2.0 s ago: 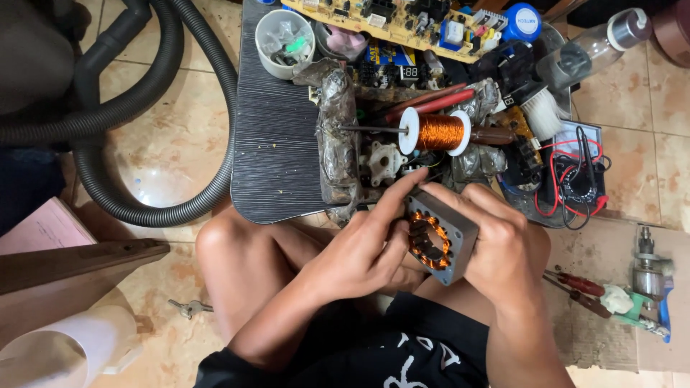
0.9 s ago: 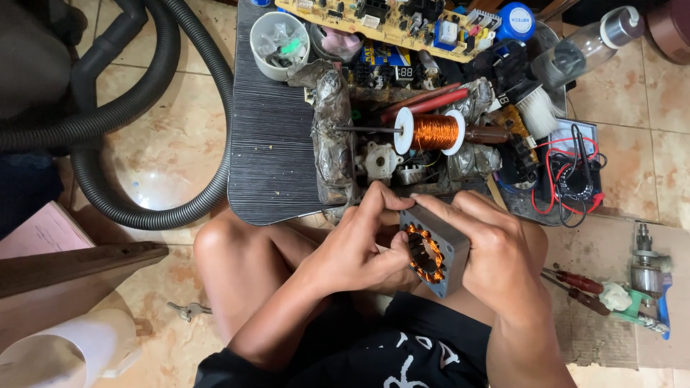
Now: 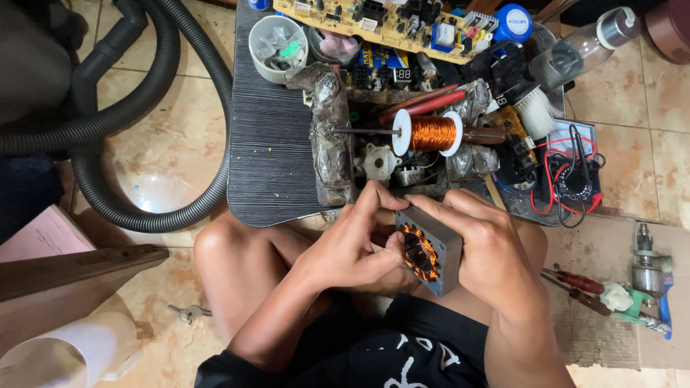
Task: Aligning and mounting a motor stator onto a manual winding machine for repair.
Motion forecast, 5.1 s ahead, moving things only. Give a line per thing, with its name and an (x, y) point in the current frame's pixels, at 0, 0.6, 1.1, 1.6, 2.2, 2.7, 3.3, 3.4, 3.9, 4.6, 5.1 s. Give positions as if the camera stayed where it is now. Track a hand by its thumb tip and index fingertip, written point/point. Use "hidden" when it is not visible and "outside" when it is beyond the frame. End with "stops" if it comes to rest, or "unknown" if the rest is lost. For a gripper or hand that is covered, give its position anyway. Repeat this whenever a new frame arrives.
square metal motor stator with copper windings: (427, 249) (425, 250) (426, 250) (424, 250) (400, 225) (399, 225) (409, 195) (411, 196) (405, 202) (399, 198) (402, 194)
left hand: (396, 240)/(396, 208) (396, 243)/(397, 208) (395, 244)/(389, 210) (396, 240)/(390, 212) (374, 217)/(404, 191) (377, 207)/(413, 208) (411, 227)/(419, 201) (411, 226)/(417, 194) (398, 228)/(414, 199) (397, 227)/(409, 207) (392, 224)/(411, 200)
right hand: (440, 236)/(412, 201) (436, 239)/(411, 199) (428, 241)/(411, 201) (426, 242)/(410, 199) (433, 224)/(428, 179) (437, 220)/(428, 177) (433, 213)/(448, 169) (434, 211)/(449, 170) (423, 214)/(440, 172) (418, 219)/(437, 174) (417, 217)/(438, 178)

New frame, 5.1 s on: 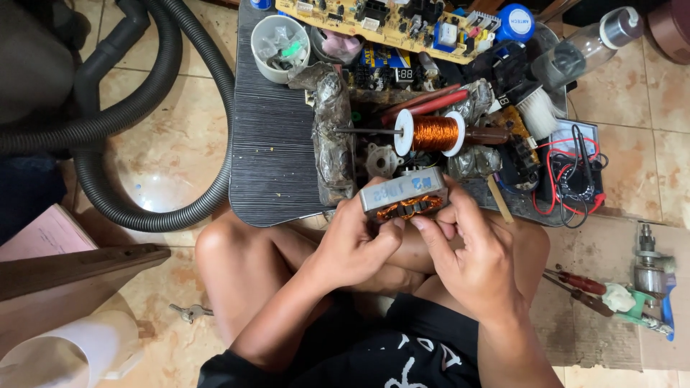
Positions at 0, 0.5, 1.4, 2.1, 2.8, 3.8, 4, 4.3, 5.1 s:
square metal motor stator with copper windings: (404, 195) (410, 190) (356, 186) (351, 186) (380, 189) (405, 212) (408, 215) (407, 210) (408, 201)
left hand: (395, 225)/(413, 201) (396, 224)/(405, 206) (377, 204)/(386, 213) (362, 209)/(367, 178) (382, 213)/(397, 201) (391, 234)/(403, 195) (403, 238)/(406, 196) (392, 232)/(407, 196) (402, 226)/(407, 200)
right hand: (419, 219)/(440, 179) (425, 212)/(467, 168) (435, 212)/(438, 196) (422, 199)/(431, 181) (423, 227)/(467, 196) (427, 222)/(442, 223) (428, 223)/(446, 227) (428, 219)/(445, 223) (428, 217)/(428, 212)

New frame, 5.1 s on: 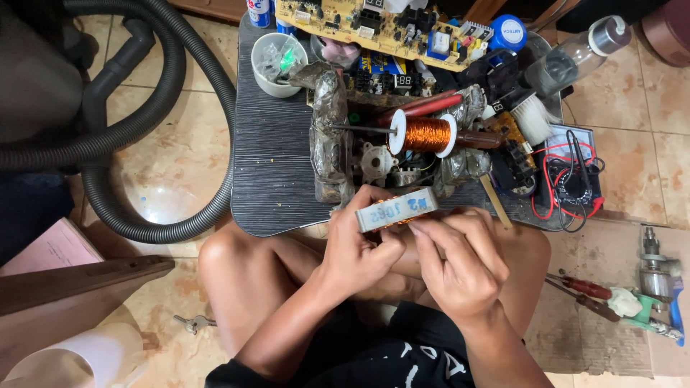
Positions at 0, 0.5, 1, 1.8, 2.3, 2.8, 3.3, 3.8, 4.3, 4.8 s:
square metal motor stator with copper windings: (397, 210) (400, 203) (398, 211) (395, 207) (399, 211) (392, 201) (392, 197) (395, 199) stops
left hand: (392, 234)/(396, 209) (394, 229)/(397, 206) (393, 232)/(390, 207) (388, 224)/(381, 190) (394, 228)/(401, 197) (389, 220)/(389, 188) (390, 219)/(386, 187) (391, 218)/(389, 191) (389, 220)/(395, 190) (391, 216)/(395, 190)
right hand: (416, 225)/(415, 220) (416, 224)/(412, 212) (413, 228)/(418, 219) (420, 216)/(434, 222) (408, 206)/(420, 216) (417, 223)/(423, 210) (415, 220)/(423, 216) (415, 220)/(417, 215) (414, 223)/(418, 215) (408, 211)/(437, 198)

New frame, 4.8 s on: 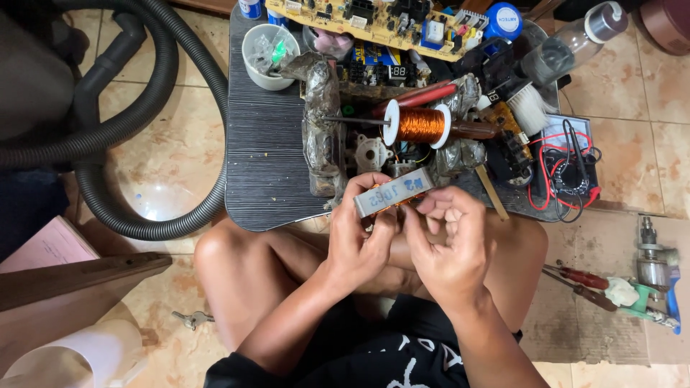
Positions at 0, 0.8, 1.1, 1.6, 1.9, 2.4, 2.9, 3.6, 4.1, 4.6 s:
square metal motor stator with copper windings: (394, 193) (385, 190) (379, 192) (378, 188) (378, 188) (393, 193) (405, 207) (396, 182) (390, 176) (381, 181)
left hand: (388, 210)/(392, 183) (383, 206)/(384, 180) (381, 205)/(380, 181) (375, 212)/(376, 174) (376, 206)/(374, 174) (375, 208)/(375, 189) (391, 226)/(382, 193) (384, 213)/(391, 189) (373, 203)/(386, 176) (378, 210)/(369, 173)
right hand: (405, 205)/(434, 191) (406, 199)/(420, 172) (407, 202)/(413, 169) (407, 205)/(413, 172) (409, 206)/(413, 176) (408, 201)/(430, 162) (420, 214)/(425, 173) (406, 204)/(429, 164) (403, 208)/(429, 171) (401, 212)/(421, 162)

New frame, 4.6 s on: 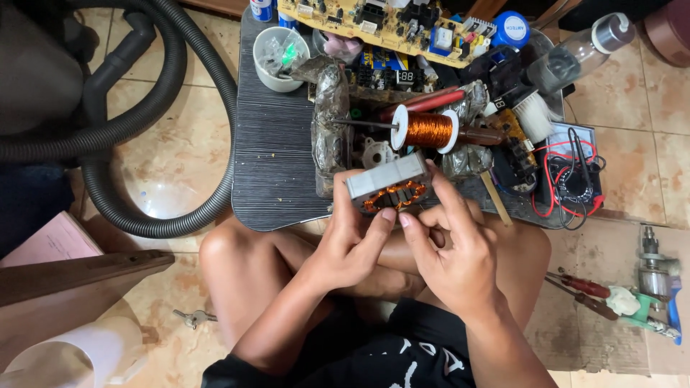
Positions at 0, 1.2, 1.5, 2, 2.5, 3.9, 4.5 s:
square metal motor stator with copper windings: (390, 185) (410, 199) (396, 186) (405, 189) (425, 220) (427, 239) (419, 234)
left hand: (387, 214)/(379, 177) (397, 218)/(386, 197) (386, 209)/(377, 189) (395, 214)/(394, 184) (424, 227)/(402, 195) (405, 221)/(423, 211) (397, 214)/(421, 211)
right hand: (409, 216)/(431, 167) (407, 199)/(411, 220) (423, 208)/(398, 204) (417, 195)/(430, 225) (420, 195)/(448, 190) (423, 220)/(455, 211) (415, 217)/(449, 201)

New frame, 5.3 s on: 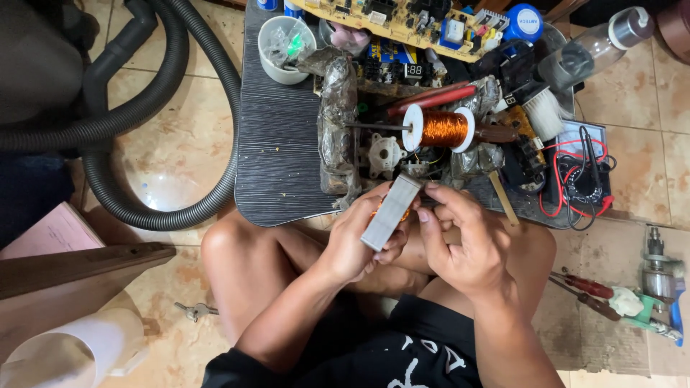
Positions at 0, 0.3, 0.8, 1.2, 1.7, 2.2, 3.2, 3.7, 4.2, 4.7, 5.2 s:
square metal motor stator with copper windings: (391, 212) (392, 210) (415, 212) (431, 200) (405, 194) (345, 181) (323, 223) (353, 203) (350, 207) (347, 203) (346, 202)
left hand: (388, 185)/(409, 201) (384, 189)/(404, 178) (385, 194)/(417, 193) (421, 223)/(424, 191) (412, 222)/(414, 194) (372, 195)/(382, 189) (354, 236)/(347, 192) (373, 216)/(380, 194) (372, 220)/(385, 198) (367, 216)/(370, 186) (367, 214)/(376, 196)
right hand: (423, 203)/(428, 186) (429, 205)/(440, 176) (423, 216)/(430, 171) (454, 200)/(454, 165) (423, 206)/(433, 166) (403, 201)/(404, 189) (388, 164)/(388, 157) (412, 117)/(408, 111) (401, 131)/(410, 119) (405, 139)/(408, 118) (403, 146)/(402, 117)

